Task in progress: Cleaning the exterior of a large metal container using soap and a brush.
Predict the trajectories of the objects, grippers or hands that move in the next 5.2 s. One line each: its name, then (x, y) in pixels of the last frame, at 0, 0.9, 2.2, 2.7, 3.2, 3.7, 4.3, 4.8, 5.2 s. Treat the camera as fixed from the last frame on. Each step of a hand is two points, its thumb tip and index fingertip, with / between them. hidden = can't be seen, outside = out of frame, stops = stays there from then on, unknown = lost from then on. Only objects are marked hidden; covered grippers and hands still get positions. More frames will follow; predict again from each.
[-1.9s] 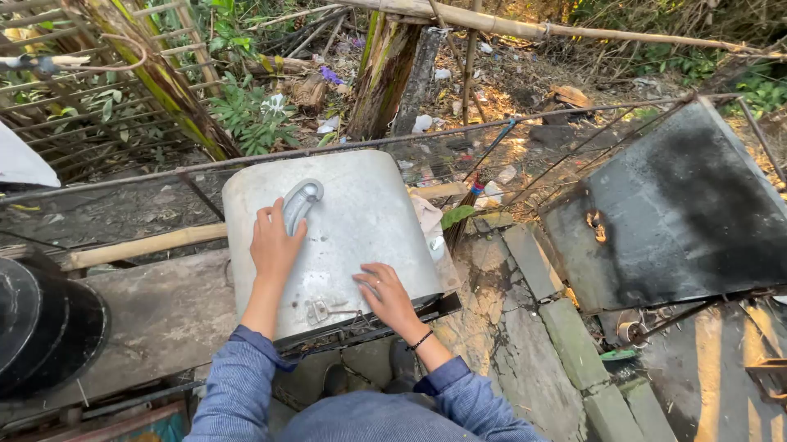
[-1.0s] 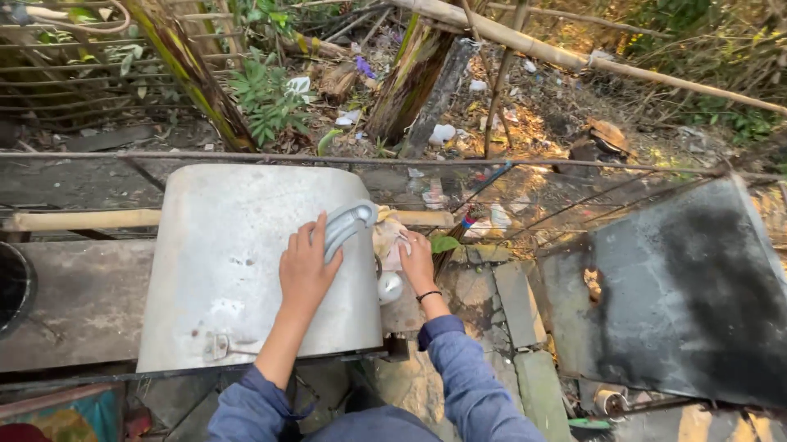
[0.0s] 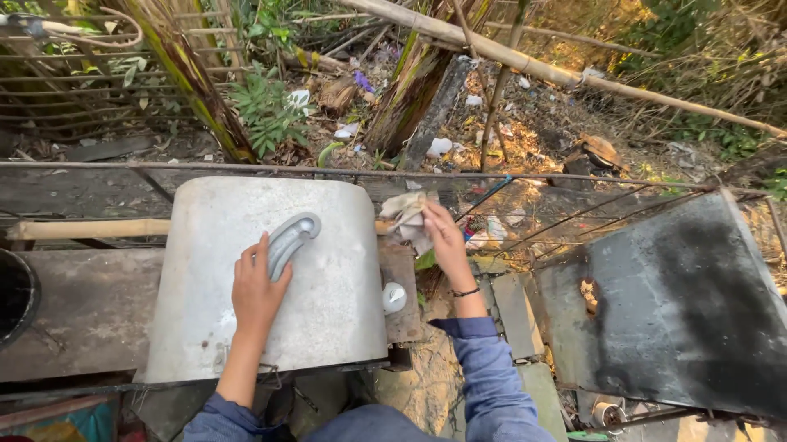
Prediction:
grey scrub brush with red and white bristles: (289, 242) (184, 244) (160, 215) (188, 263) (214, 257) (216, 249) (210, 245) (206, 251) (203, 253)
stained pale cloth: (409, 217) (302, 236) (260, 302) (292, 220) (323, 218) (335, 227) (306, 286) (270, 282) (305, 212)
left hand: (289, 268)/(265, 235) (196, 269)/(160, 248) (171, 235)/(135, 207) (196, 293)/(166, 259) (223, 283)/(190, 246) (222, 280)/(192, 248) (218, 273)/(187, 251) (211, 277)/(178, 258) (208, 280)/(176, 257)
right hand: (426, 220)/(420, 206) (289, 246)/(290, 219) (262, 319)/(261, 288) (268, 229)/(278, 203) (300, 216)/(314, 189) (319, 230)/(335, 201) (315, 324)/(301, 299) (261, 311)/(248, 271) (284, 222)/(303, 187)

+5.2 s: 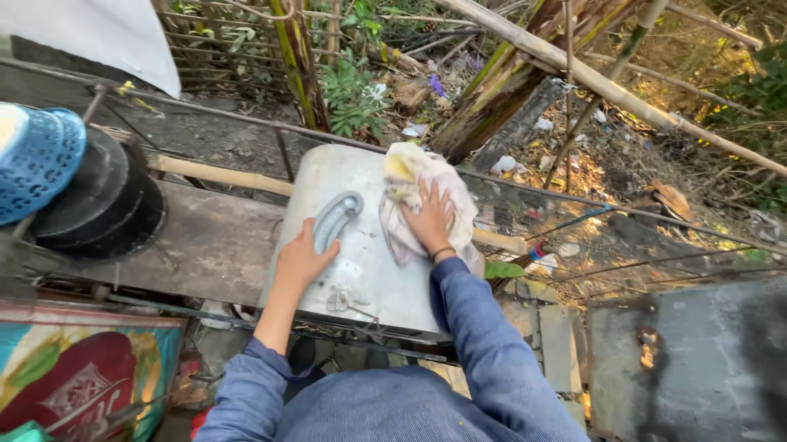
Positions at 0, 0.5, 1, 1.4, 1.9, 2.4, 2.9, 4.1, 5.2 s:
grey scrub brush with red and white bristles: (334, 220) (212, 172) (230, 177) (302, 211) (352, 222) (399, 227) (401, 232) (361, 223) (413, 187)
stained pale cloth: (424, 201) (299, 245) (337, 175) (419, 241) (419, 231) (480, 234) (461, 250) (471, 262) (471, 262)
white soap pump bottle: (469, 292) (469, 292) (469, 292) (469, 292) (469, 292) (469, 292) (469, 292) (497, 293) (433, 236)
left hand: (336, 245)/(309, 218) (221, 196)/(197, 178) (231, 201)/(214, 177) (294, 232)/(281, 201) (349, 247)/(336, 216) (401, 253)/(377, 222) (404, 258)/(377, 231) (354, 235)/(357, 224) (403, 193)/(410, 191)
right hand: (398, 207)/(421, 177) (276, 261)/(269, 243) (314, 180)/(318, 158) (384, 242)/(410, 225) (407, 234)/(424, 214) (498, 218)/(519, 202) (471, 241)/(475, 226) (512, 280)/(515, 281) (474, 177)/(478, 162)

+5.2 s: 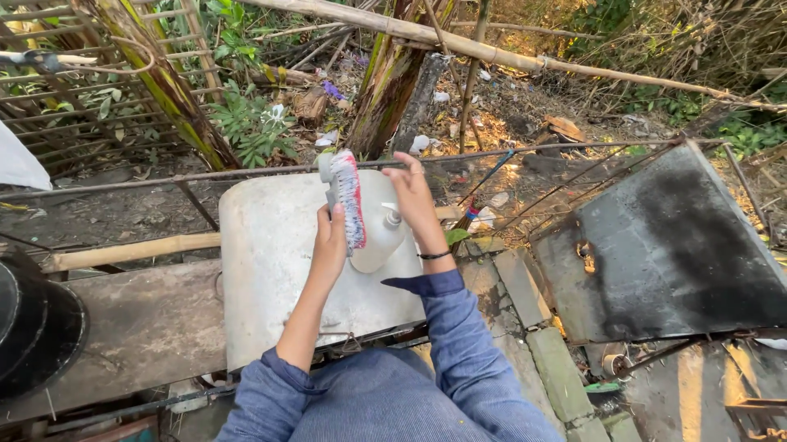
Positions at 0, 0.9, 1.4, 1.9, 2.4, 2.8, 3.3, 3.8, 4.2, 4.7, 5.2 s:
grey scrub brush with red and white bristles: (343, 200) (361, 197) (361, 203) (359, 213) (363, 219) (350, 213) (367, 223) (438, 237) (437, 234) (436, 247) (314, 218)
white soap pump bottle: (379, 238) (381, 248) (381, 245) (378, 249) (380, 252) (379, 250) (398, 236) (455, 252) (442, 271) (440, 274) (437, 278)
left hand: (336, 209)/(342, 205) (355, 203)/(361, 209) (354, 208)/(360, 220) (349, 212)/(358, 221) (354, 219)/(362, 229) (343, 214)/(362, 224) (362, 226)/(371, 232) (432, 237)/(422, 252) (432, 236)/(428, 245) (420, 246)/(420, 238) (270, 242)/(255, 223)
right hand: (395, 171)/(393, 157) (387, 190)/(375, 175) (388, 189)/(373, 173) (383, 195)/(367, 180) (385, 190)/(373, 178) (397, 181)/(383, 173) (406, 221)/(405, 211) (462, 244)/(466, 238) (446, 262)/(450, 255) (461, 231)/(422, 226) (310, 230)/(308, 201)

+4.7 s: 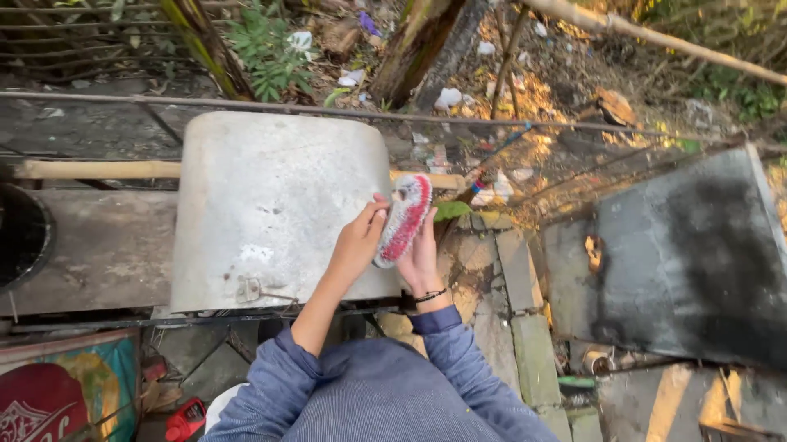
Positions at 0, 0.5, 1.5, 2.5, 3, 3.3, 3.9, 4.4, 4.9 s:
grey scrub brush with red and white bristles: (402, 220) (278, 164) (251, 119) (242, 144) (252, 134) (219, 150) (249, 157) (245, 154) (253, 155)
left hand: (383, 216)/(388, 208) (231, 180)/(217, 158) (241, 186)/(227, 162) (238, 183)/(211, 162) (233, 182)/(209, 162) (224, 186)/(202, 161) (217, 192)/(192, 165) (219, 193)/(199, 168) (220, 190)/(205, 166)
right hand: (432, 208)/(394, 195) (272, 175)/(275, 143) (250, 139)/(243, 107) (247, 160)/(233, 124) (250, 152)/(242, 118) (226, 165)/(212, 130) (245, 173)/(236, 139) (247, 174)/(234, 137) (256, 174)/(244, 137)

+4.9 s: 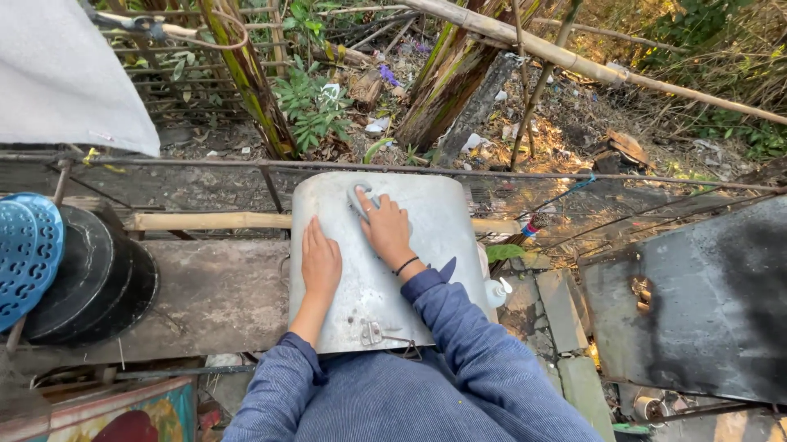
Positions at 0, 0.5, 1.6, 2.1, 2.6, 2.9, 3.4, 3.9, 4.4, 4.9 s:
grey scrub brush with red and white bristles: (362, 205) (393, 185) (453, 183) (469, 194) (467, 207) (456, 216) (457, 219) (457, 215) (437, 198) (417, 195)
left hand: (328, 239)/(313, 216) (366, 227)/(358, 203) (384, 213)/(375, 189) (384, 213)/(375, 189) (383, 211)/(374, 188) (382, 212)/(374, 188) (380, 212)/(371, 189) (361, 219)/(344, 198) (356, 226)/(339, 205) (351, 232)/(337, 211)
right hand: (361, 222)/(355, 189) (393, 201)/(389, 171) (441, 197)/(453, 168) (455, 201)/(470, 177) (453, 215)/(466, 185) (453, 230)/(460, 199) (451, 234)/(457, 202) (447, 231)/(453, 199) (429, 215)/(437, 184) (412, 213)/(415, 179)

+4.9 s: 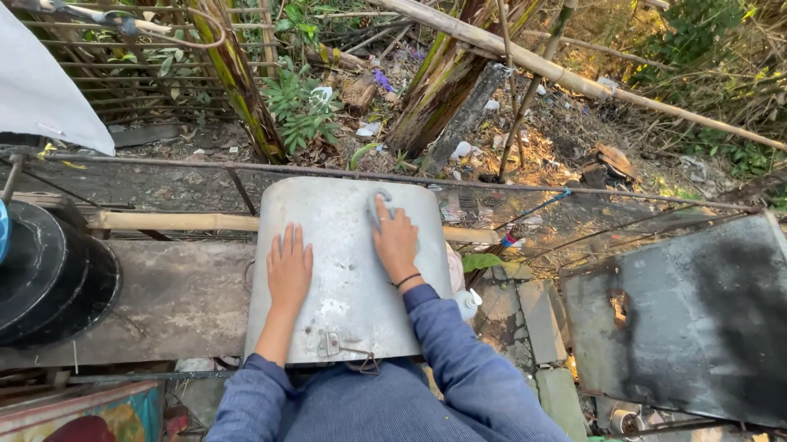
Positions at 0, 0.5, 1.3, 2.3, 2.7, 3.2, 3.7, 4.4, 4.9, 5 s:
grey scrub brush with red and white bristles: (380, 211) (359, 211) (353, 219) (578, 294) (574, 306) (586, 296) (496, 214) (360, 239) (353, 225) (355, 213)
white soap pump bottle: (466, 303) (466, 303) (466, 303) (464, 300) (476, 302) (534, 277) (384, 202) (252, 288) (264, 274) (266, 273)
left hand: (311, 247)/(298, 226) (309, 250)/(294, 230) (305, 260)/(290, 240) (494, 306)/(465, 293) (489, 311)/(471, 283) (540, 286)/(527, 259) (356, 195)/(365, 172) (264, 264)/(233, 251) (285, 256)/(253, 241) (288, 256)/(256, 239)
right hand: (375, 229)/(377, 195) (358, 233)/(355, 199) (348, 238)/(344, 206) (571, 298)/(597, 286) (565, 312)/(588, 297) (576, 301)/(599, 288) (491, 226)/(510, 200) (361, 254)/(357, 224) (351, 241)/(344, 210) (352, 228)/(348, 196)

